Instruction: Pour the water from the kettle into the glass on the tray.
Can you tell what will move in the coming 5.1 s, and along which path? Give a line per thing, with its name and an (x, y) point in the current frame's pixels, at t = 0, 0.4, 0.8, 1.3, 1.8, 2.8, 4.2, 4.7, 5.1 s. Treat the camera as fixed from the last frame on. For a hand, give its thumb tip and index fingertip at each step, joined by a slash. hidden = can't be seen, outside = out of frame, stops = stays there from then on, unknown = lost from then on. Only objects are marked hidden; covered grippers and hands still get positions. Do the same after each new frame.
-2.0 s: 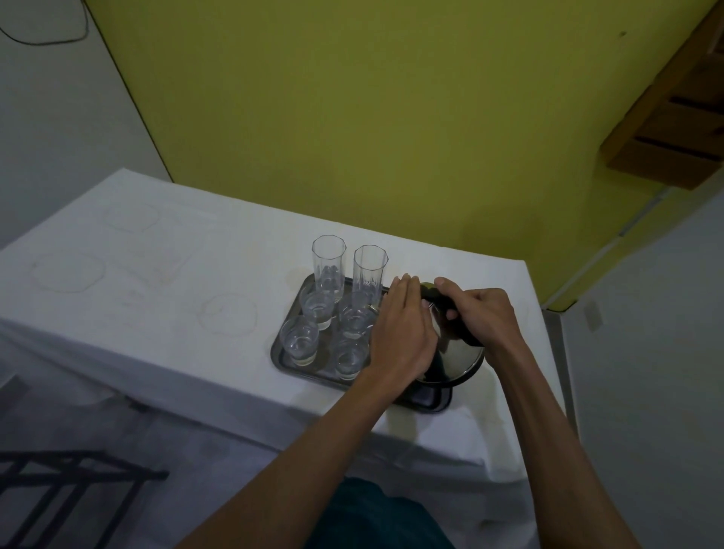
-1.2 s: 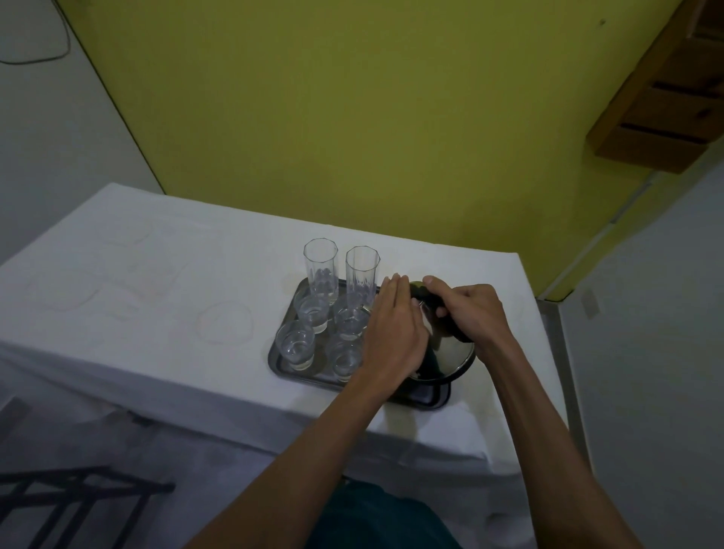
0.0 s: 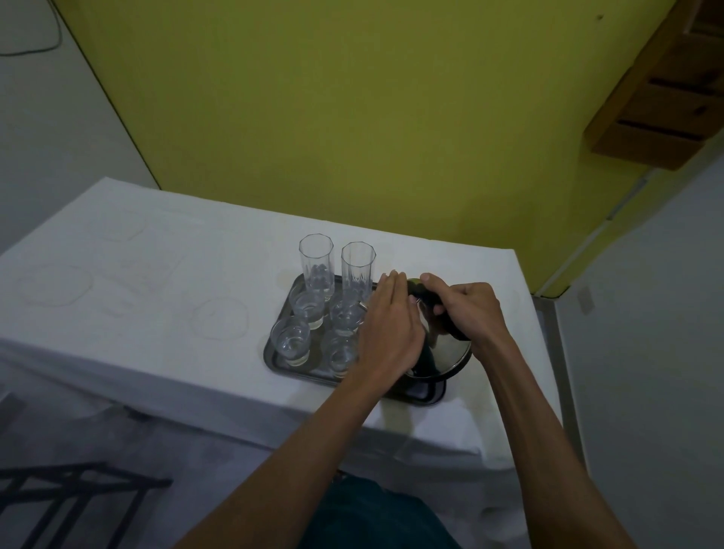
steel kettle with black handle: (430, 333) (431, 334) (438, 285) (442, 271) (440, 271) (440, 269) stops
left hand: (411, 294)/(398, 269) (416, 297)/(405, 270) (429, 239)/(418, 217) (419, 227)/(408, 212) (416, 224)/(405, 208) (414, 225)/(406, 210) (411, 222)/(405, 209) stops
right hand: (426, 272)/(433, 310) (432, 273)/(440, 316) (444, 220)/(453, 259) (430, 202)/(446, 237) (427, 201)/(443, 236) (425, 200)/(441, 236) (421, 197)/(439, 233) stops

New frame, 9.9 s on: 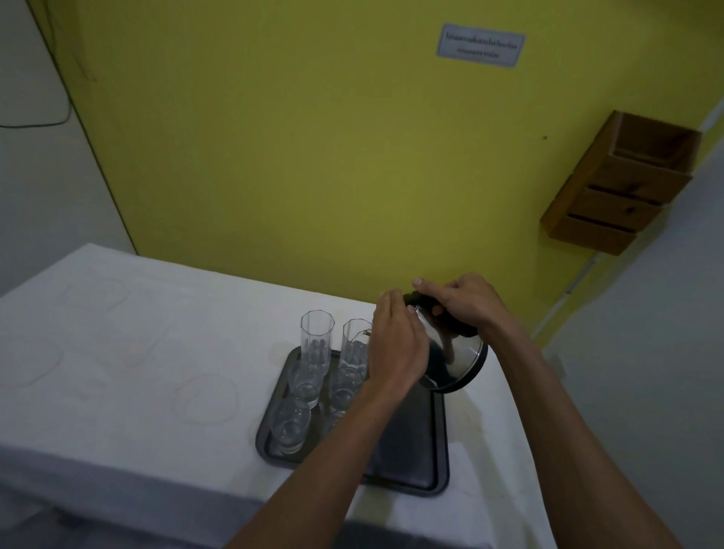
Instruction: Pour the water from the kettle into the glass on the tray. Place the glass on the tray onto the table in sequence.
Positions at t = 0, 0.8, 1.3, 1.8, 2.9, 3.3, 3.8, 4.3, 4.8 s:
steel kettle with black handle: (442, 344) (440, 344) (439, 345) (439, 345) (411, 396) (413, 395) (415, 388) stops
short clear glass: (290, 426) (290, 426) (290, 426) (290, 426) (290, 426) (290, 426) (290, 426) (292, 423) (260, 401)
short clear glass: (330, 429) (330, 429) (330, 429) (330, 429) (330, 429) (330, 429) (330, 429) (341, 431) (283, 405)
left hand: (409, 305)/(396, 287) (406, 306)/(392, 285) (405, 306)/(391, 285) (403, 306)/(391, 287) (423, 366)/(425, 344) (414, 377)/(423, 351) (394, 369)/(406, 347) (327, 440)/(300, 390) (267, 415)/(247, 373)
right hand: (414, 277)/(437, 312) (409, 276)/(433, 312) (408, 277)/(431, 311) (408, 277)/(429, 312) (435, 399)/(421, 411) (419, 409)/(404, 411) (432, 419)/(434, 414) (319, 451)/(354, 421) (281, 422)/(308, 385)

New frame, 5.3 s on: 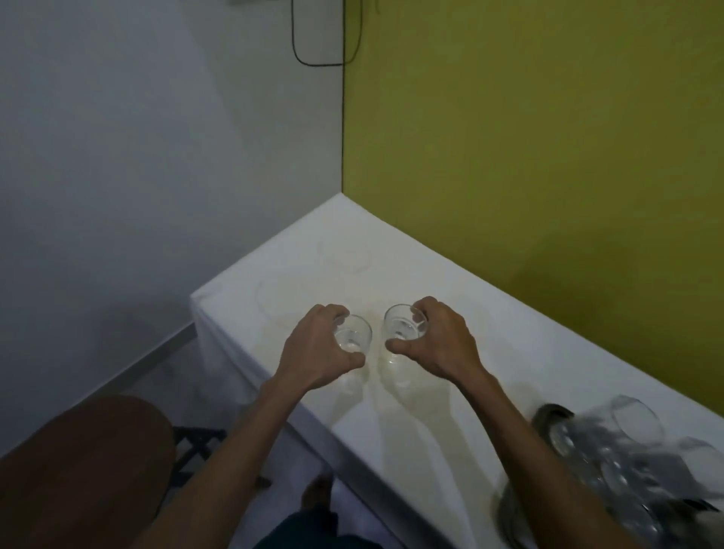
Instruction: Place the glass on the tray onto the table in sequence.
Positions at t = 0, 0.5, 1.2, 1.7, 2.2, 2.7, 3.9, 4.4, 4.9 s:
short clear glass: (352, 335) (298, 295) stops
short clear glass: (404, 325) (349, 245) stops
short clear glass: (588, 473) (588, 473) (588, 473) (588, 473) (588, 473) (588, 473) (581, 478) (622, 474) outside
short clear glass: (636, 515) (636, 515) (636, 515) (636, 515) (636, 515) (636, 515) (620, 512) (678, 528) outside
tall faceted glass: (609, 429) (609, 429) (609, 429) (609, 429) (615, 430) (520, 386) (458, 409) stops
tall faceted glass: (673, 470) (673, 470) (673, 470) (673, 470) (665, 462) (582, 365) (510, 342) stops
left hand: (365, 357)/(349, 310) (306, 302)/(290, 271) (357, 281)/(348, 255) (593, 408)/(585, 363) (645, 454)/(640, 395) (546, 419)/(544, 357) (600, 515)/(613, 450) (645, 511)/(646, 455) outside
right hand: (385, 345)/(411, 315) (336, 256)/(357, 234) (377, 264)/(393, 234) (654, 418)/(673, 387) (673, 475)/(691, 434) (583, 384)/(593, 336) (607, 508)/(634, 469) (674, 541)/(702, 507) outside

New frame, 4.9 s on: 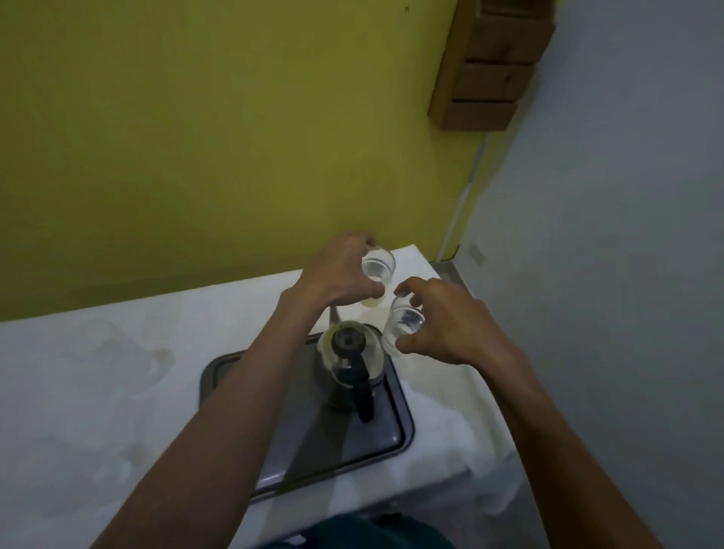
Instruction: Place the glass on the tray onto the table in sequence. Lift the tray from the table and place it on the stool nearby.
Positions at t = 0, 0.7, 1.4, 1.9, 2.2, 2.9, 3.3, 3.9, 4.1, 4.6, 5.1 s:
steel kettle with black handle: (351, 358) (351, 358) (351, 358) (334, 368) (303, 380) (302, 382) (270, 475) outside outside outside outside
dark metal tray: (303, 410) (303, 410) (303, 410) (303, 410) (303, 410) (303, 415) (278, 510) outside outside outside outside
short clear glass: (377, 267) (418, 290) (415, 298) (415, 298) (415, 298) (415, 298) (415, 298) hidden hidden hidden hidden
short clear glass: (404, 325) (442, 368) (449, 369) (449, 369) (449, 369) (449, 369) (449, 369) hidden hidden hidden hidden
left hand: (381, 291)/(372, 245) (428, 309)/(414, 272) (357, 326)/(351, 297) (249, 448)/(234, 431) (234, 468)/(218, 451) (235, 434)/(225, 427) outside outside outside unknown
right hand: (396, 343)/(394, 290) (434, 386)/(439, 345) (362, 394)/(378, 382) (330, 403)/(343, 410) (301, 418)/(310, 424) (360, 399)/(374, 373) (347, 454)/(352, 414) outside outside outside outside

